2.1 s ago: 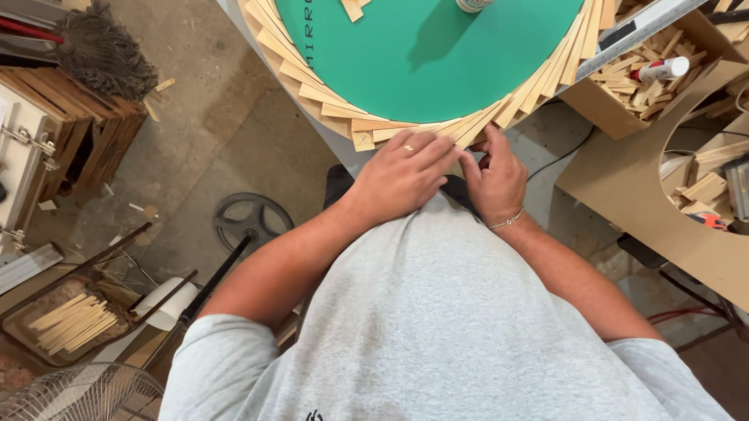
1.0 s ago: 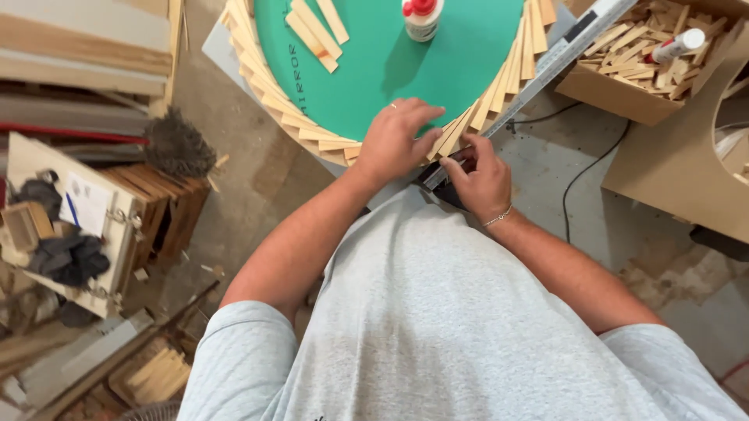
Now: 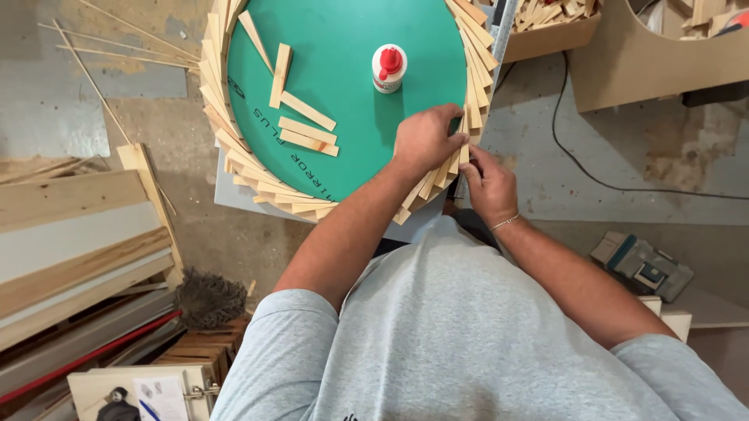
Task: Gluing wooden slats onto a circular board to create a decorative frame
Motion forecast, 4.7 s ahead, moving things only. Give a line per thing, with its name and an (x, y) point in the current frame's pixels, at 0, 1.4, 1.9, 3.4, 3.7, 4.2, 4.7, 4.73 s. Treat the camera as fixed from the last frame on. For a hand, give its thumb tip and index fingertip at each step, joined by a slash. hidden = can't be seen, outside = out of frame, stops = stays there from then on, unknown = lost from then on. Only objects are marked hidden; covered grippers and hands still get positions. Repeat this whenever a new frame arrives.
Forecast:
left hand: (464, 140)/(461, 117) (362, 272)/(358, 277) (352, 325)/(361, 319) (390, 210)/(401, 201) (396, 209)/(401, 203) stops
right hand: (460, 163)/(468, 144) (476, 170)/(473, 155) (444, 206)/(438, 196) (418, 217)/(420, 223) (425, 199)/(433, 178) (427, 194)/(439, 160) (441, 179)/(439, 155) (442, 179)/(439, 155)

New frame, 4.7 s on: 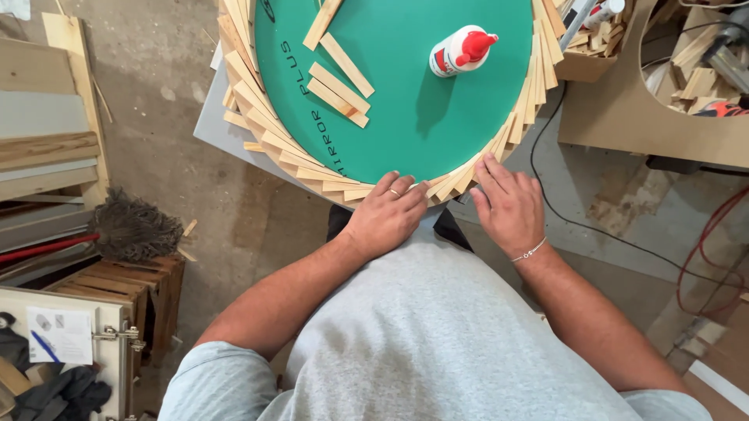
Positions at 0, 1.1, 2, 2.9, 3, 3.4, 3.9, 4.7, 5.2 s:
left hand: (421, 206)/(425, 200) (426, 210)/(426, 204) (432, 182)/(424, 155) (449, 188)/(431, 142) (446, 183)/(431, 142) (393, 159)/(396, 149) (416, 210)/(412, 216) (414, 223)/(399, 216) (417, 223)/(403, 216)
right hand: (472, 188)/(477, 163) (458, 195)/(455, 169) (570, 66)/(578, 67) (579, 75)/(567, 88) (573, 80)/(562, 84) (556, 115)/(556, 124) (559, 117)/(561, 130) (536, 152)/(539, 154) (495, 216)/(489, 209)

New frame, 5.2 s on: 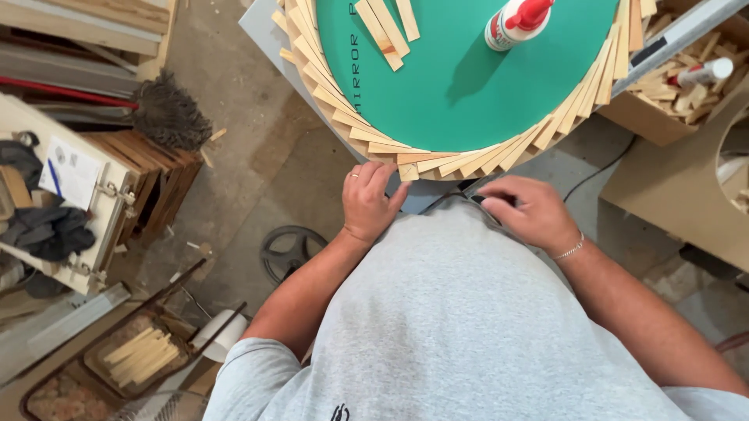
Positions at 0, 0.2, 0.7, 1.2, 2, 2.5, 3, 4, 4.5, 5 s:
short wooden spacer slat: (408, 172) (408, 172) (413, 171) (410, 172) (431, 177) (435, 178) (433, 184) stops
left hand: (407, 180)/(395, 167) (407, 182)/(395, 168) (403, 181)/(394, 166) (403, 182)/(396, 168) (413, 174)/(426, 166) (425, 175)/(426, 179) (430, 180)/(425, 181) (429, 179)/(423, 181) (426, 180)/(429, 180) (434, 164)/(441, 172)
right hand: (483, 199)/(480, 190) (434, 217)/(429, 204) (415, 180)/(406, 186) (410, 175)/(404, 186) (429, 183)/(422, 194) (428, 182)/(426, 197) (457, 185)/(465, 182) (455, 164)/(496, 149) (432, 198)/(432, 203) (437, 192)/(432, 196)

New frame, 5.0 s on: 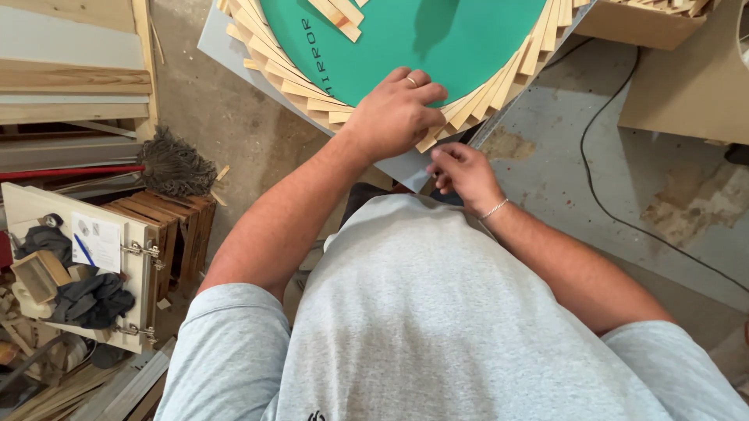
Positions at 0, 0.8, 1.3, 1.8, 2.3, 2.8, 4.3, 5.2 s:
short wooden spacer slat: (426, 143) (448, 137) (451, 136) (448, 136) (453, 145) (474, 126) (477, 123) (493, 113)
left hand: (422, 121)/(431, 127) (433, 138)/(436, 124) (441, 121)/(432, 126) (440, 123)/(435, 126) (450, 117)/(445, 122) (465, 114)/(471, 110) (466, 120)/(484, 107) (489, 116)/(479, 109)
right hand: (435, 152)/(431, 159) (452, 138)/(448, 152) (453, 138)/(449, 155) (449, 137)/(450, 156) (454, 151)/(454, 166) (474, 129)/(470, 144) (468, 126)/(468, 139) (490, 113)/(491, 124)

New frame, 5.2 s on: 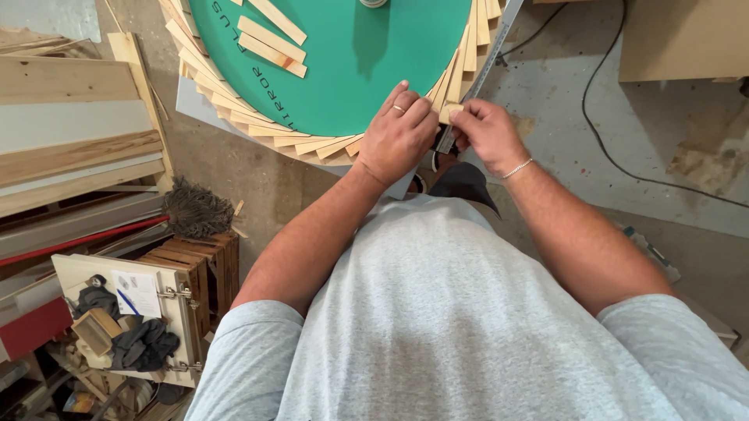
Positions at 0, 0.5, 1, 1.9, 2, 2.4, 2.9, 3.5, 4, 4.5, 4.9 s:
short wooden spacer slat: (451, 113) (450, 114) (448, 113) (444, 112) (444, 112) (444, 112) (451, 116) (467, 97) (470, 88) stops
left hand: (440, 120)/(430, 115) (435, 112)/(429, 117) (428, 115)/(427, 124) (428, 115)/(427, 121) (427, 117)/(428, 120) (425, 113)/(434, 109) (447, 102)/(447, 99) (455, 110)/(461, 92) (463, 91)/(458, 91) (451, 93)/(455, 88) (449, 95)/(453, 91)
right hand: (450, 113)/(454, 122) (450, 114)/(454, 124) (453, 105)/(467, 100) (453, 87)/(454, 65) (453, 87)/(452, 64) (465, 74)/(462, 61) (451, 113)/(457, 131) (468, 92)/(469, 105) (469, 88)/(471, 104) (463, 60)/(472, 64) (479, 43)/(487, 51)

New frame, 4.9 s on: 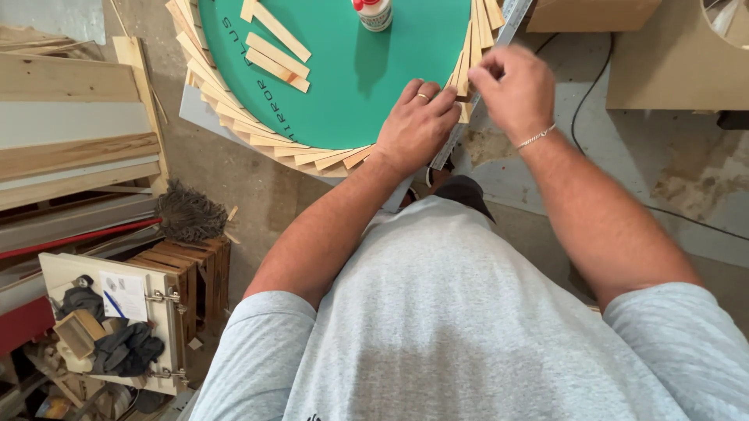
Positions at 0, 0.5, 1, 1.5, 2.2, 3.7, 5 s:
short wooden spacer slat: (465, 112) (465, 112) (465, 112) (465, 112) hidden (477, 87) (483, 88)
left hand: (445, 116)/(449, 113) (446, 113)/(451, 113) (443, 114)/(450, 112) (448, 113)/(451, 111) (449, 115)/(452, 109) (471, 92)/(469, 95) (467, 91)/(471, 83)
right hand: (474, 70)/(481, 77) (465, 77)/(474, 18) (462, 82)/(472, 29) (458, 87)/(470, 29) (464, 75)/(472, 84) (474, 92)/(479, 105) (477, 66)/(481, 74)

